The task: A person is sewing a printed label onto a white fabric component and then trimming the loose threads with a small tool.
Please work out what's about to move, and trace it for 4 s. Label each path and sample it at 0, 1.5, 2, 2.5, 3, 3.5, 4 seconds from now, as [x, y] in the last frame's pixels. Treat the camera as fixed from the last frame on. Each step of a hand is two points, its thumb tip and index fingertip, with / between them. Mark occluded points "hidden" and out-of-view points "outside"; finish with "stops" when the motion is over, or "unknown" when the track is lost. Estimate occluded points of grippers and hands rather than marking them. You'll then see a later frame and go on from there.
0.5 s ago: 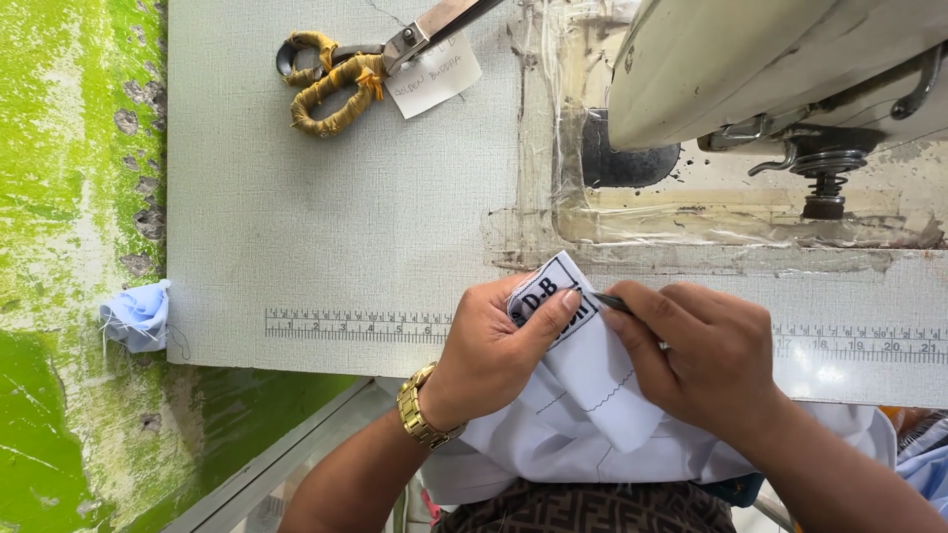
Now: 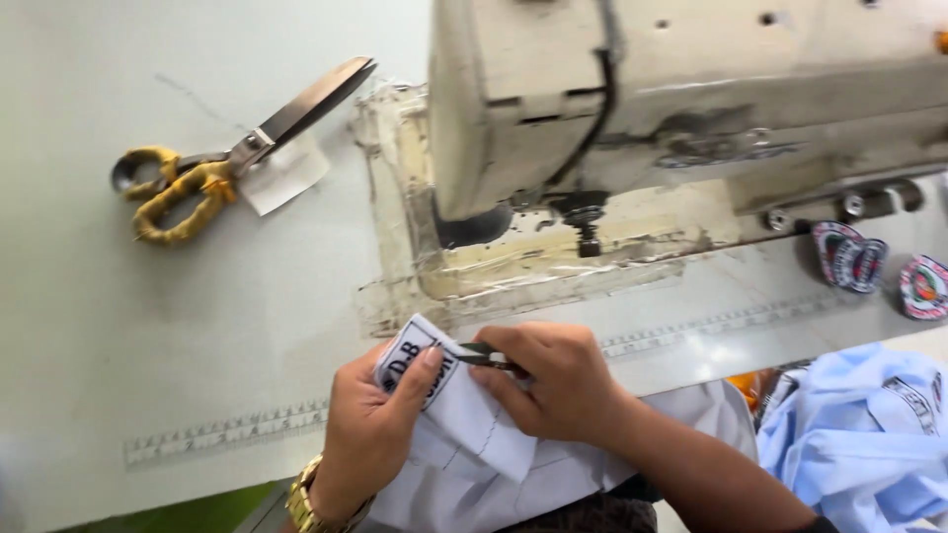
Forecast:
white garment with printed label: [452, 407] [481, 479] [495, 525] outside outside outside outside
small dark thread snips: [486, 357] [537, 404] [530, 439] [535, 445] [538, 448] [525, 459] [539, 461]
left hand: [436, 353]/[422, 394] [446, 424]/[447, 459] [474, 461]/[451, 508] [481, 472]/[456, 516] [482, 471]/[463, 512] [493, 479]/[467, 521] [493, 480]/[473, 521]
right hand: [477, 369]/[479, 344] [521, 413]/[517, 383] [523, 453]/[524, 428] [530, 460]/[531, 432] [535, 466]/[534, 435] [532, 472]/[527, 451] [537, 474]/[533, 452]

